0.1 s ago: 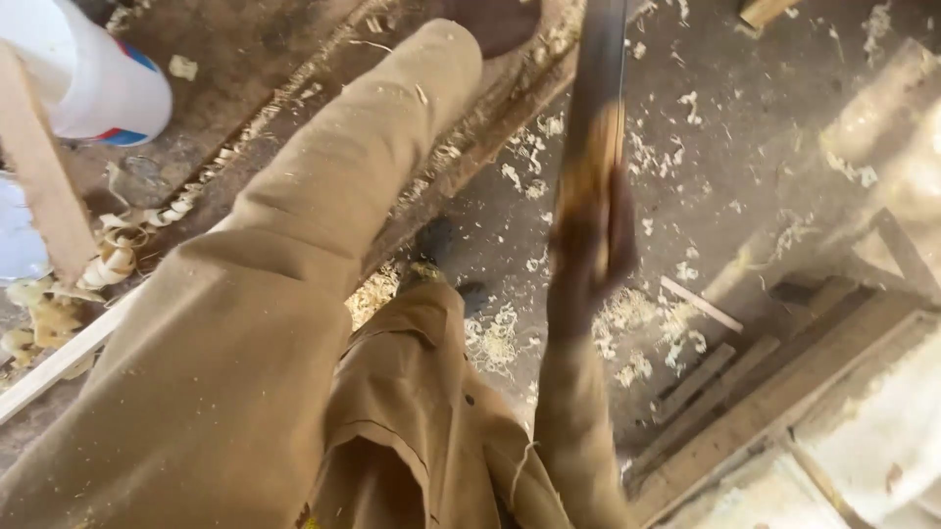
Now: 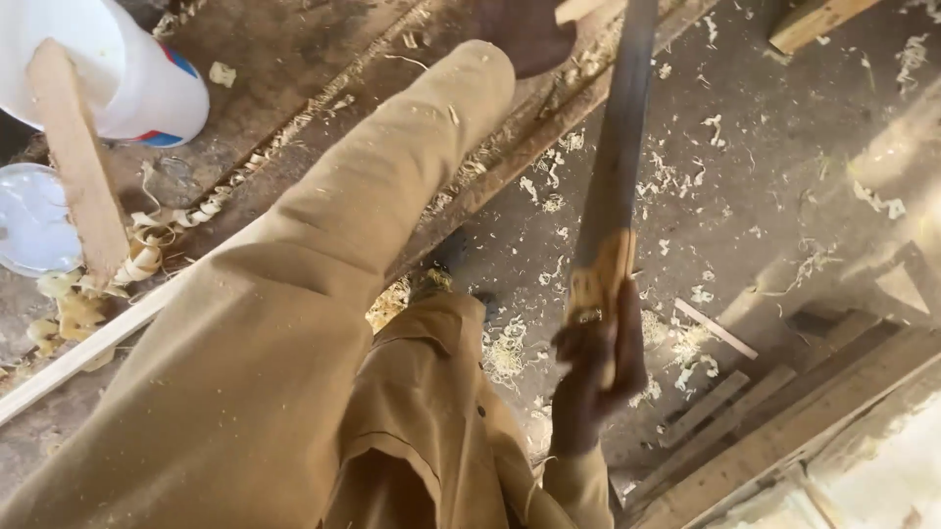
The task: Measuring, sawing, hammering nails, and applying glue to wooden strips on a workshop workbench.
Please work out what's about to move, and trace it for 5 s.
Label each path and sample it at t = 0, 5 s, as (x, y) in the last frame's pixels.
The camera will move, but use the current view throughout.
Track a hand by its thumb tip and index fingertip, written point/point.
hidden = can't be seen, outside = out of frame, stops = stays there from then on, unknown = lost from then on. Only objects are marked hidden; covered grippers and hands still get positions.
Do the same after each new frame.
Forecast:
hand saw with wooden handle: (617, 169) (649, 116)
right hand: (612, 314)/(627, 276) (646, 219)/(637, 166)

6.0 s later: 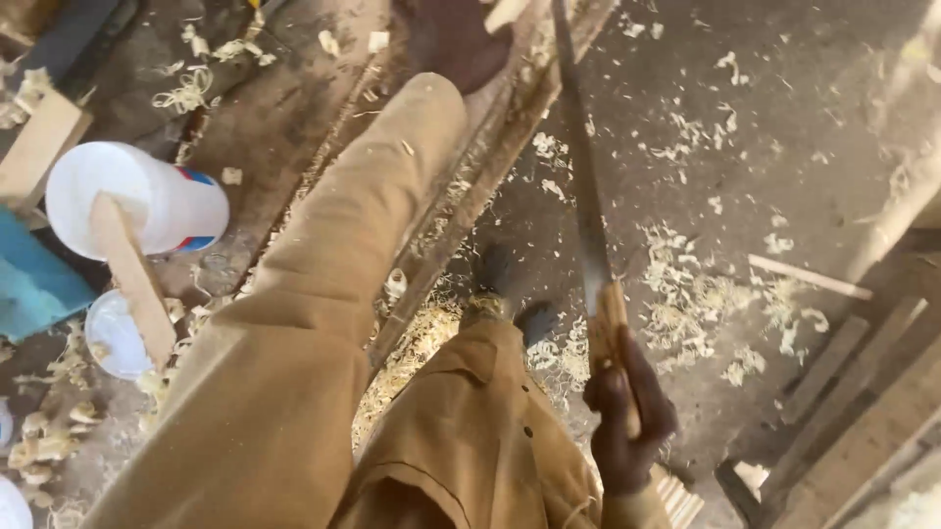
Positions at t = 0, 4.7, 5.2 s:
hand saw with wooden handle: (585, 206) (578, 158) (575, 55)
long wooden strip: (503, 15) (159, 450) (151, 463)
left hand: (509, 28)/outside (478, 39)/(465, 5) unknown
right hand: (618, 377)/(619, 344) (607, 300)/(610, 274) (616, 167)/(611, 150)

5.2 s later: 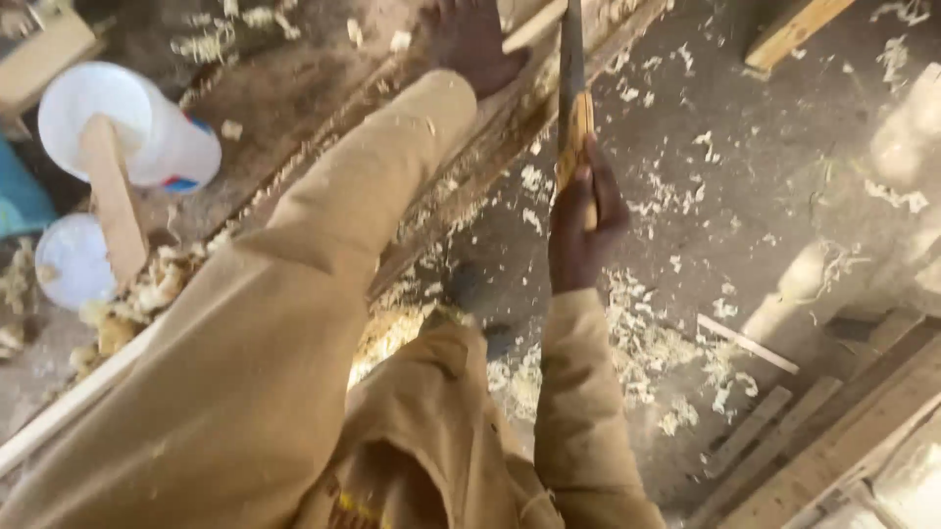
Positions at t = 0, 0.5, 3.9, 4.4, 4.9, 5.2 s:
hand saw with wooden handle: (573, 73) (592, 42) hidden outside stops
long wooden strip: (96, 373) (86, 384) hidden (395, 197) (294, 258) (341, 240)
short wooden offcut: hidden hidden (627, 152) (638, 101) outside outside
right hand: (592, 175)/(589, 160) (606, 104)/(584, 115) (705, 124)/(692, 125) (747, 44)/(718, 53) outside outside

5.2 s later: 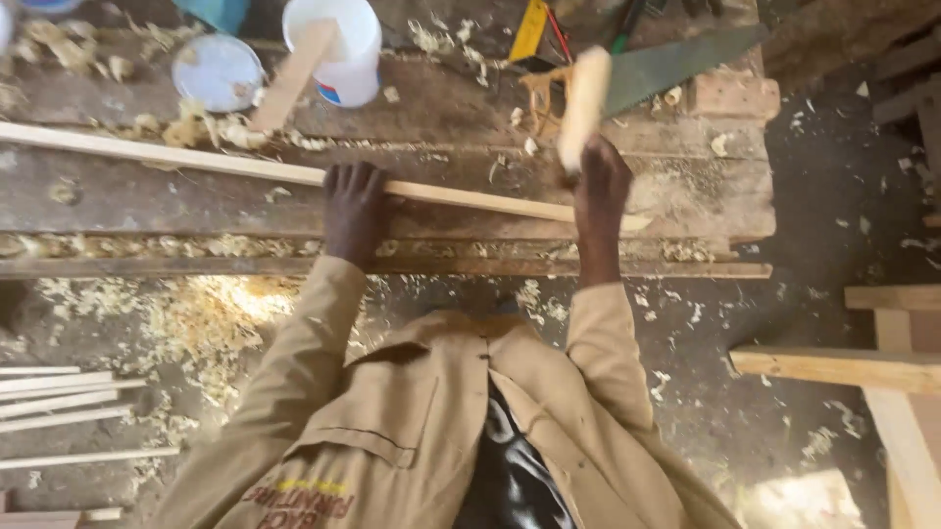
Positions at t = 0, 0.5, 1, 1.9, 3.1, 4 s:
long wooden strip: (294, 173) (365, 188) (394, 183) (337, 205) (293, 165) (304, 177)
short wooden offcut: (584, 107) hidden hidden outside stops
metal tin can: hidden hidden hidden outside outside (578, 6)
left hand: (405, 202)/(384, 177) (400, 178)/(382, 188) (412, 194)/(399, 179) (429, 205)/(407, 187) (415, 160)/(408, 156) (415, 152)/(414, 153)
right hand: (598, 141)/(578, 137) (698, 219)/(665, 231) (745, 204)/(740, 217) (624, 219)/(628, 195) outside outside

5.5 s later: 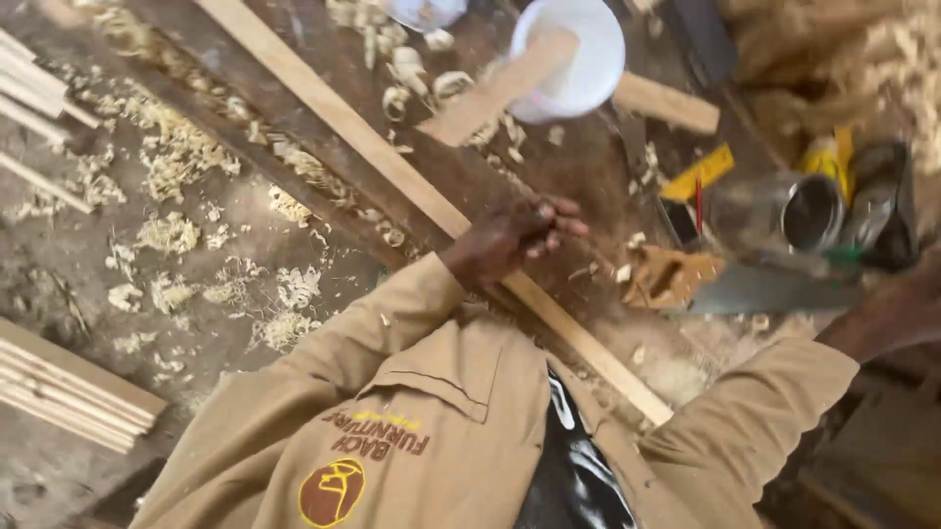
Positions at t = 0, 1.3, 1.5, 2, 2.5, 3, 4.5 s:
long wooden strip: (412, 188) (412, 188) (412, 188) (412, 188) (619, 399) (648, 436) (619, 403)
green claw hammer: (860, 257) (641, 377) (655, 406) (754, 511) outside (778, 519) outside
bunch of nails: (538, 232) hidden hidden outside outside hidden hidden
left hand: (550, 213)/(574, 218) (646, 397)/(610, 424) (663, 430)/(641, 449) outside (733, 524)/(728, 524) (758, 499)/(756, 506) (734, 482)/(734, 486)
right hand: (940, 254)/(924, 275) (594, 410)/(589, 414) (628, 448)/(622, 452) outside outside outside outside

